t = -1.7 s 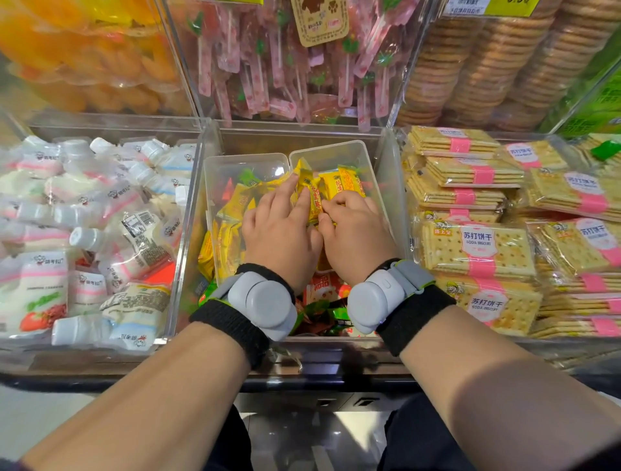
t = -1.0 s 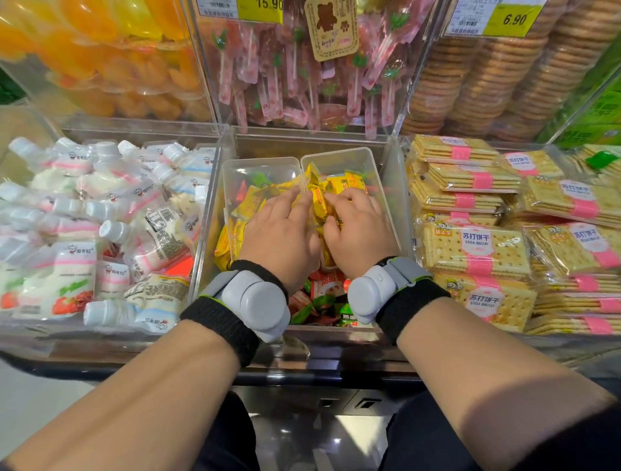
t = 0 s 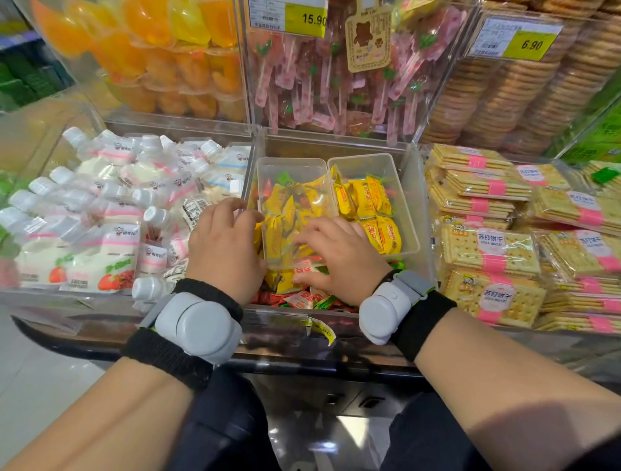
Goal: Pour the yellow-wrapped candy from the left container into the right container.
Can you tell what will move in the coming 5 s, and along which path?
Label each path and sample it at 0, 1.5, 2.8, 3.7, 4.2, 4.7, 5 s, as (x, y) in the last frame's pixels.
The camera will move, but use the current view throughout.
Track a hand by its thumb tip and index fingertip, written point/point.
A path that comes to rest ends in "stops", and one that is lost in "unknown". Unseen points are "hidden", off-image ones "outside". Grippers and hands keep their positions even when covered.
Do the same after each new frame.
clear plastic tub, empty: (296, 213) (303, 201) (303, 206) stops
yellow-wrapped candy: (258, 231) (302, 243) (370, 218) (371, 219) hidden hidden hidden
left hand: (250, 257)/(256, 218) (301, 253)/(297, 249) (363, 240)/(370, 205) (357, 246)/(373, 208) (307, 245)/(318, 231) (279, 227)/(296, 224) (278, 229)/(294, 220)
right hand: (293, 275)/(295, 242) (304, 265)/(300, 238) (379, 217)/(372, 202) (374, 226)/(363, 194) (344, 243)/(333, 227) (309, 279)/(309, 279) (320, 298)/(311, 285)

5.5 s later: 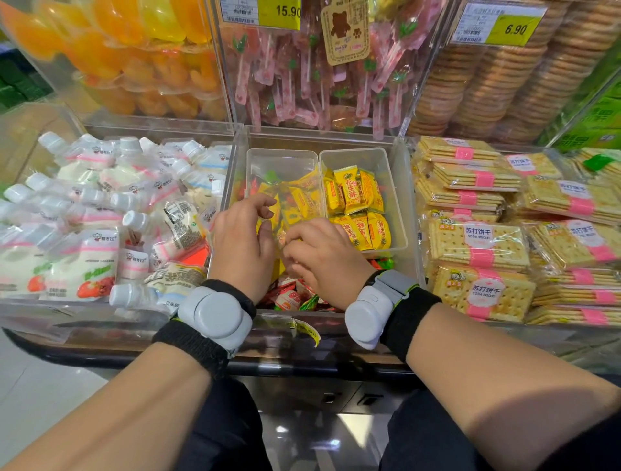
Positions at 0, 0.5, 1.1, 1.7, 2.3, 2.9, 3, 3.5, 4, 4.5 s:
yellow-wrapped candy: (264, 221) (330, 225) (362, 205) (363, 192) (356, 185) stops
left hand: (265, 224)/(272, 205) (324, 233)/(316, 216) (350, 224)/(336, 207) (340, 237)/(350, 201) (340, 249)/(352, 207) (344, 243)/(354, 209) (345, 241)/(353, 209) (297, 249)/(310, 209) (256, 248)/(272, 229) (275, 271)/(246, 263)
right hand: (294, 265)/(293, 263) (341, 220)/(338, 221) (357, 214)/(369, 199) (363, 213)/(358, 208) (364, 223)/(367, 207) (352, 229)/(369, 189) (352, 228)/(367, 189) (339, 230)/(336, 200) (311, 262)/(303, 267) (314, 264)/(294, 260)

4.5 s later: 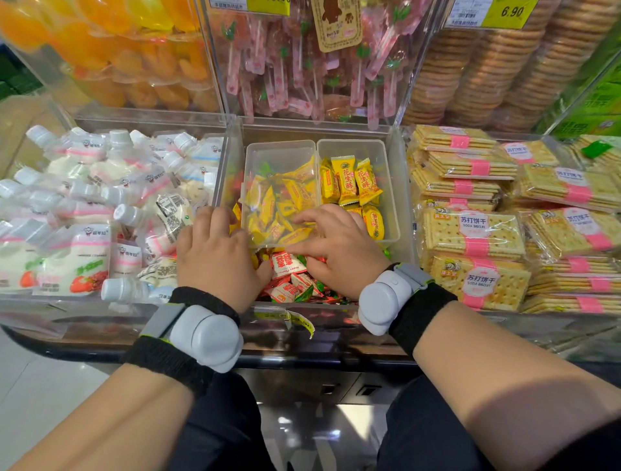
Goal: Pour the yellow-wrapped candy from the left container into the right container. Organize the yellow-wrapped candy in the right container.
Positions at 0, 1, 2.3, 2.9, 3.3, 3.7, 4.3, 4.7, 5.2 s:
yellow-wrapped candy: (236, 216) hidden (347, 186) (355, 188) (366, 180) stops
left hand: (269, 263)/(240, 256) (284, 240)/(273, 253) (338, 250)/(338, 195) (341, 259)/(345, 200) (339, 255)/(343, 209) (338, 257)/(342, 223) (340, 254)/(340, 224) (333, 252)/(331, 226) (289, 241)/(287, 228)
right hand: (308, 256)/(288, 252) (298, 265)/(297, 254) (347, 197)/(357, 178) (355, 203)/(358, 193) (364, 212)/(355, 203) (361, 219)/(351, 209) (354, 225)/(354, 210) (346, 221)/(340, 206) (333, 230)/(328, 218)

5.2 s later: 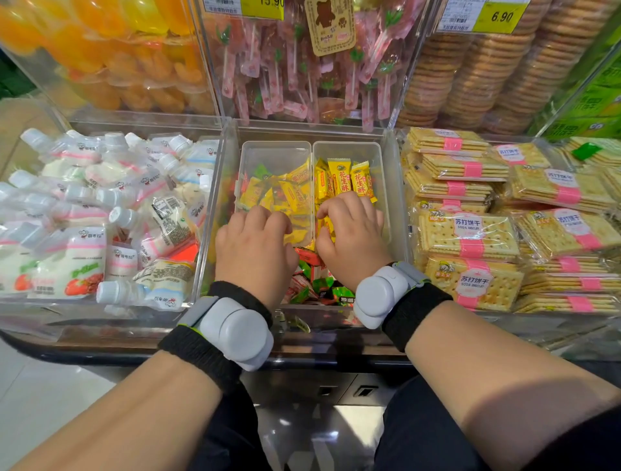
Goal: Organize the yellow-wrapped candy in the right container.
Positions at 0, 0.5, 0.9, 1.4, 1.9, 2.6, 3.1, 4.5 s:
yellow-wrapped candy: hidden hidden hidden hidden hidden hidden (287, 223) (334, 199)
left hand: (285, 242)/(283, 230) (224, 248)/(221, 246) (216, 254)/(210, 260) (213, 264)/(210, 266) (225, 267)/(214, 264) (251, 252)/(225, 254) (300, 237)/(282, 246) (325, 240)/(323, 196)
right hand: (328, 232)/(323, 220) (325, 234)/(318, 224) (325, 233)/(318, 224) (325, 233)/(318, 223) (326, 233)/(318, 224) (325, 233)/(317, 224) (302, 264)/(295, 225) (342, 205)/(351, 214)

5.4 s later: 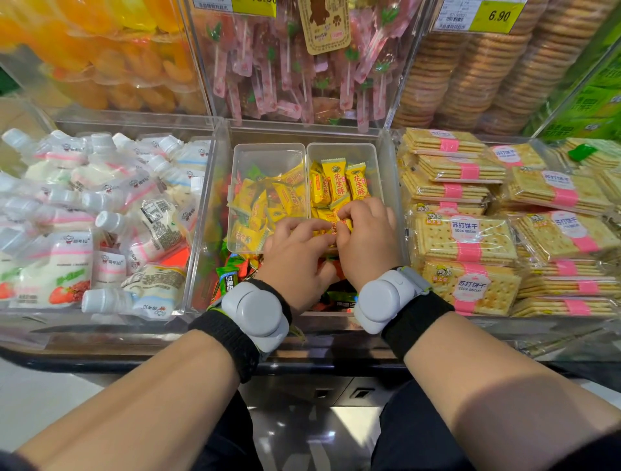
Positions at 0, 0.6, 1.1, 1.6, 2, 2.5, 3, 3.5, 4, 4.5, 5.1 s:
clear plastic tub, empty: (269, 199) (269, 199) (269, 199) (272, 187) (272, 182) (273, 190) (272, 196) stops
yellow-wrapped candy: hidden hidden hidden hidden hidden (274, 252) (288, 258) (315, 220) (329, 205) (327, 214) (324, 212)
left hand: (328, 260)/(342, 240) (298, 267)/(301, 267) (281, 270)/(288, 265) (279, 274)/(285, 250) (289, 275)/(278, 241) (294, 269)/(296, 277) (301, 251)/(315, 257) (307, 232)/(321, 206) (325, 258)/(331, 200) (328, 262)/(327, 218) (330, 263)/(328, 207)
right hand: (343, 222)/(341, 216) (308, 236)/(314, 236) (292, 249)/(299, 250) (302, 238)/(309, 239) (301, 234)/(310, 234) (298, 237)/(307, 238) (300, 265)/(296, 246) (316, 228)/(316, 204) (339, 222)/(331, 197) (347, 228)/(326, 203) (335, 218)/(323, 192)

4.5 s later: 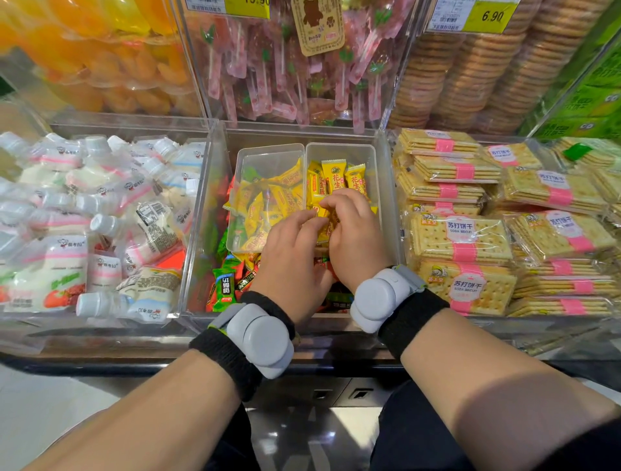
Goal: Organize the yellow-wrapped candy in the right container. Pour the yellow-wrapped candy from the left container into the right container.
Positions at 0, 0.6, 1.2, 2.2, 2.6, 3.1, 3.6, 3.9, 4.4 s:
clear plastic tub, empty: (268, 198) (268, 198) (268, 198) (269, 196) (267, 186) (268, 185) (268, 190) (268, 192) (268, 196)
yellow-wrapped candy: (323, 216) (320, 213) (317, 210) (325, 202) (325, 202) (325, 202) (325, 202) (325, 202) hidden
yellow-wrapped candy: hidden hidden hidden hidden hidden hidden (278, 252) (289, 258) (318, 222)
left hand: (324, 263)/(323, 219) (327, 264)/(323, 208) (321, 264)/(322, 218) (274, 267)/(274, 274) (281, 268)/(271, 238) (279, 270)/(273, 243) (285, 275)/(296, 265) (289, 282)/(300, 280) (284, 264)/(304, 242)
right hand: (343, 229)/(322, 205) (331, 219)/(318, 193) (331, 226)/(326, 190) (295, 243)/(303, 239) (297, 237)/(306, 234) (296, 238)/(305, 235) (295, 239)/(303, 238) (294, 240)/(301, 237) (327, 206)/(323, 213)

